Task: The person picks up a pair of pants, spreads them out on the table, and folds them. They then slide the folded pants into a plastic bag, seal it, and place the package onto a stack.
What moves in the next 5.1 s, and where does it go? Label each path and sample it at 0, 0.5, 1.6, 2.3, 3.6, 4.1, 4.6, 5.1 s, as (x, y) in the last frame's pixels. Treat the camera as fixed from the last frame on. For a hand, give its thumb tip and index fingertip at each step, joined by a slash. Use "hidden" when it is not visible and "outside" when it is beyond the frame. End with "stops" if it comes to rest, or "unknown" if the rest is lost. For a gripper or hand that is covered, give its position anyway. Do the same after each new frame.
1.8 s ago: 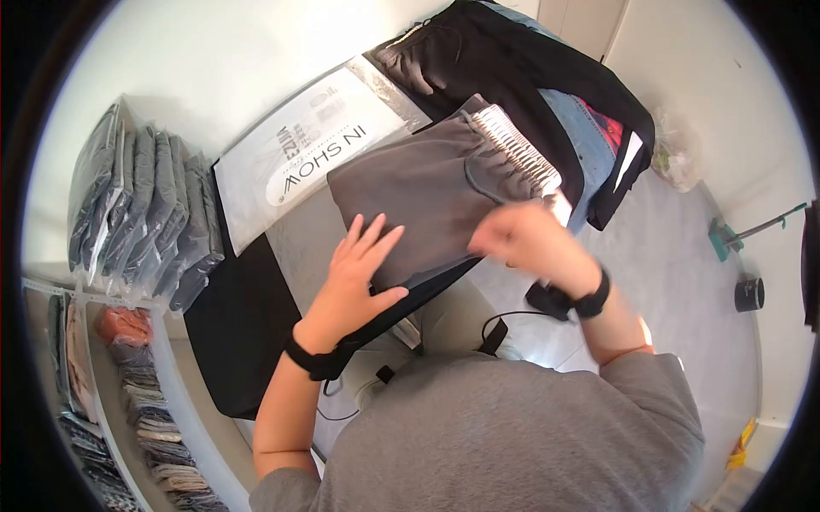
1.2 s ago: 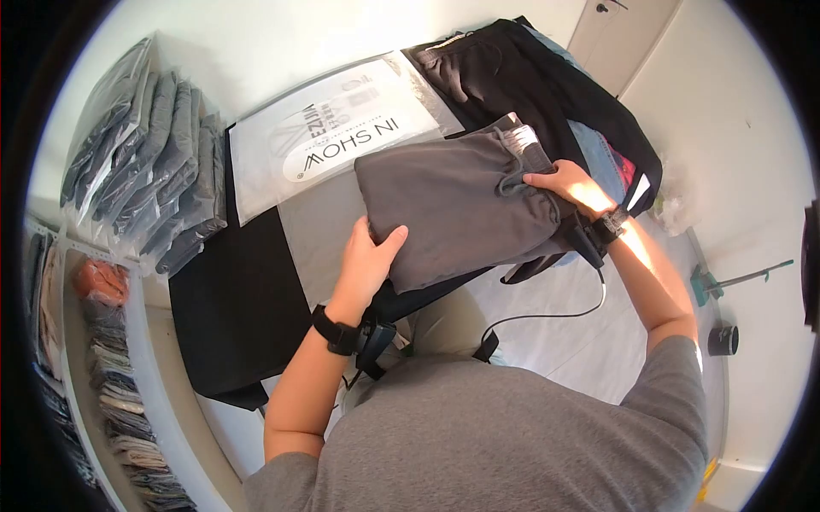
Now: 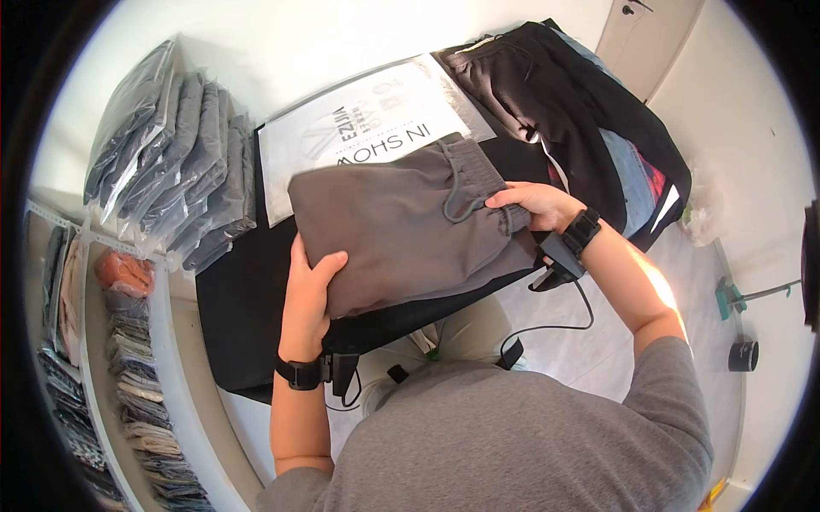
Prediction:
dark gray pants: (404, 224) (459, 182) (602, 229) (566, 249) (468, 273) (482, 261) (447, 196) (418, 143)
clear IN SHOW plastic zip bag: (384, 150) (384, 150) (384, 150) (394, 211) (383, 176) (369, 160) (400, 96) (422, 113)
left hand: (345, 251)/(326, 221) (514, 261)/(479, 192) (373, 290)/(376, 276) (385, 300)/(387, 294) (354, 261)/(391, 198) (434, 211)/(471, 159) (370, 202)/(393, 136) (345, 266)/(358, 226)
right hand: (488, 201)/(478, 199) (499, 180)/(481, 192) (653, 260)/(631, 230) (623, 280)/(602, 240) (507, 274)/(499, 237) (491, 233)/(484, 213) (472, 192)/(462, 151) (445, 166)/(475, 112)

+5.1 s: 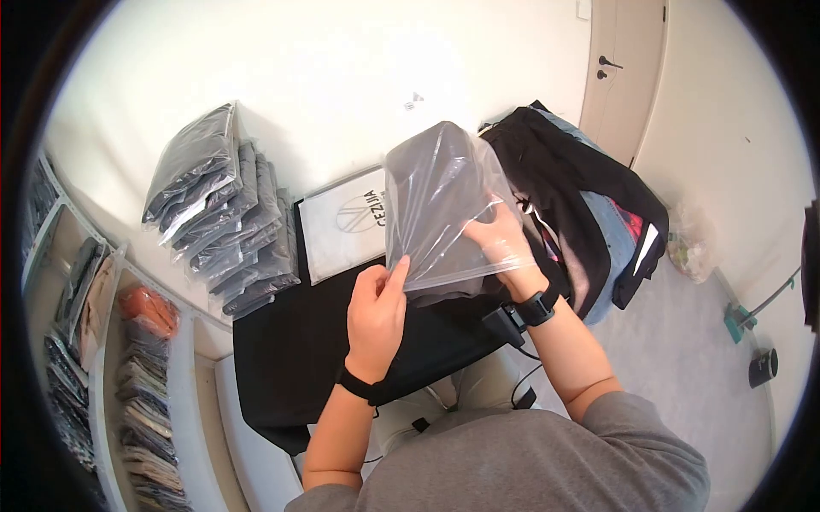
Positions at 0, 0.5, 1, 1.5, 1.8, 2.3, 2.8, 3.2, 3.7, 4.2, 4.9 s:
dark gray pants: (442, 211) (404, 263) (394, 269) (389, 282) (386, 284) (382, 281) (373, 254) stops
clear IN SHOW plastic zip bag: (442, 192) (400, 254) (391, 258) (379, 268) (385, 274) (380, 276) (380, 264) (382, 264) (377, 260) (380, 266) (384, 269)
left hand: (393, 295)/(406, 262) (376, 339)/(373, 310) (360, 338)/(355, 311) (350, 360)/(345, 338) (395, 359)/(393, 343) (427, 358)/(420, 337) (427, 359)/(418, 337) (366, 350)/(346, 328) (371, 359)/(366, 334) (374, 366)/(373, 341) (377, 368)/(367, 340)
right hand: (461, 225)/(480, 189) (422, 248)/(432, 209) (360, 284)/(356, 260) (355, 340)/(341, 308) (422, 331)/(396, 291) (419, 309)/(393, 279) (400, 274)/(384, 243) (371, 320)/(334, 285) (346, 276)/(320, 262) (395, 251)/(376, 228) (346, 269)/(336, 261)

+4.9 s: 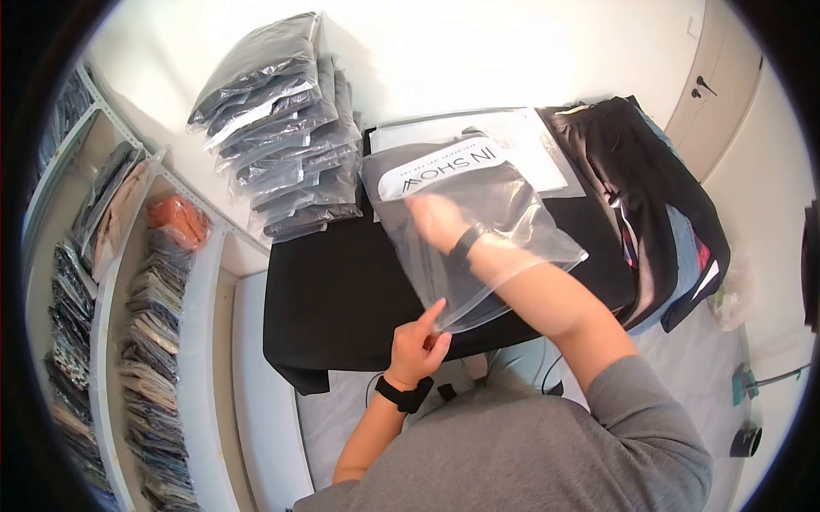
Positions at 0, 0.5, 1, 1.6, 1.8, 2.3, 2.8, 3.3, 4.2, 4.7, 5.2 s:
dark gray pants: (455, 202) (463, 240) (456, 245) (453, 255) (457, 256) (448, 254) (438, 251) (421, 251) (437, 247) (448, 248) (476, 207)
clear IN SHOW plastic zip bag: (468, 224) (494, 247) (493, 254) (482, 260) (489, 258) (483, 255) (480, 254) (458, 253) (471, 276) (476, 282) (489, 255)
left hand: (439, 332)/(437, 299) (368, 288)/(375, 294) (356, 262)/(367, 272) (366, 280)/(367, 285) (417, 298)/(397, 265) (598, 260)/(565, 242) (603, 226)/(590, 229) (614, 259)/(599, 259) (521, 349)/(503, 343) (372, 273)/(386, 285) (416, 217)/(397, 197)
right hand: (421, 213)/(410, 201) (517, 292)/(483, 266) (487, 263)/(479, 268) (498, 277)/(487, 262) (504, 266)/(518, 252) (478, 254)/(453, 215) (458, 241)/(443, 222) (427, 242)/(404, 227) (470, 257)/(452, 235) (524, 199)/(529, 200) (551, 207)/(541, 194)

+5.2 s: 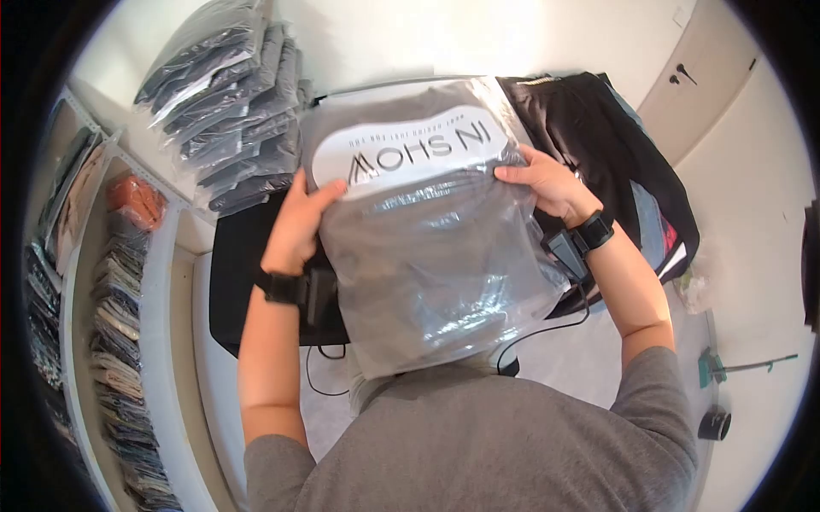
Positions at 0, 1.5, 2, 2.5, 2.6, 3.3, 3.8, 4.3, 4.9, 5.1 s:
dark gray pants: (413, 173) (441, 227) (441, 227) (438, 211) (439, 212) (441, 210) (438, 220) stops
clear IN SHOW plastic zip bag: (425, 224) (450, 246) (464, 267) (457, 250) (456, 248) (453, 247) (450, 252) (450, 257) (440, 233) (432, 226)
left hand: (344, 184)/(330, 165) (417, 336)/(423, 308) (447, 332)/(454, 325) (464, 332)/(463, 318) (444, 292)/(443, 264) (397, 265)/(394, 236) (360, 267)/(369, 234) (359, 305)/(378, 275) (338, 264)/(352, 285) (335, 264)/(350, 286)
right hand: (496, 173)/(486, 160) (565, 269)/(562, 266) (493, 366)/(476, 343) (507, 231)/(493, 197) (507, 234)/(496, 199) (508, 228)/(498, 197) (531, 360)/(508, 341) (537, 264)/(521, 247) (539, 239)/(533, 256) (527, 246)/(536, 226)

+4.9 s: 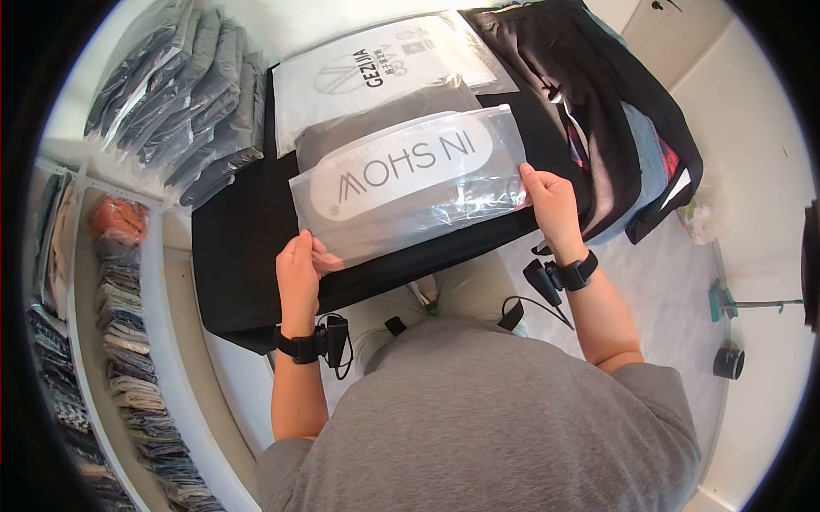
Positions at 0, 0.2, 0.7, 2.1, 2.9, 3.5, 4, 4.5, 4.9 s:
dark gray pants: (404, 169) (404, 169) (404, 169) (385, 149) (402, 149) stops
clear IN SHOW plastic zip bag: (407, 177) (399, 170) (390, 166) (392, 160) (400, 156) (410, 158) (420, 157) (398, 156) (401, 155)
left hand: (304, 231)/(323, 250) (301, 231)/(321, 251) (368, 210)/(366, 162) (361, 187)/(373, 143) (363, 182)/(373, 141) (449, 93)/(446, 89) (460, 101)/(452, 101) (293, 164)/(287, 172) (289, 214)/(294, 221)
right hand: (523, 169)/(519, 188) (508, 178)/(514, 154) (428, 193)/(410, 159) (448, 149)/(419, 142) (472, 101)/(467, 93) (480, 95)/(482, 104) (489, 99)/(489, 105) (483, 98)/(485, 104) (533, 145)/(527, 155)

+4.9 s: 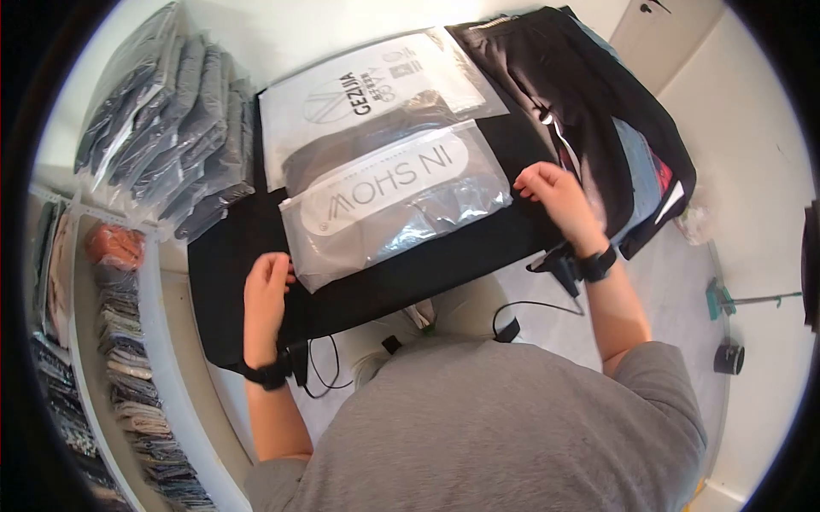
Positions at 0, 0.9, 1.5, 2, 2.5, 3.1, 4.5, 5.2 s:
dark gray pants: (388, 186) (388, 186) (388, 186) (374, 178) (342, 162) (384, 238) (217, 157) (107, 72)
clear IN SHOW plastic zip bag: (391, 189) (391, 194) (375, 188) (376, 180) (344, 157) (386, 236) (231, 154) (110, 71)
left hand: (283, 255)/(289, 260) (298, 267)/(303, 277) (308, 273)/(293, 255) (306, 258)/(304, 224) (208, 186)/(236, 177) (277, 230)/(295, 245) (94, 228)/(127, 187) (78, 113)/(85, 109)
right hand: (523, 175)/(517, 184) (510, 213)/(511, 206) (477, 224)/(459, 195) (487, 220)/(465, 173) (446, 150)/(440, 127) (462, 162)/(460, 188) (530, 145)/(491, 139) (516, 181)/(497, 179)

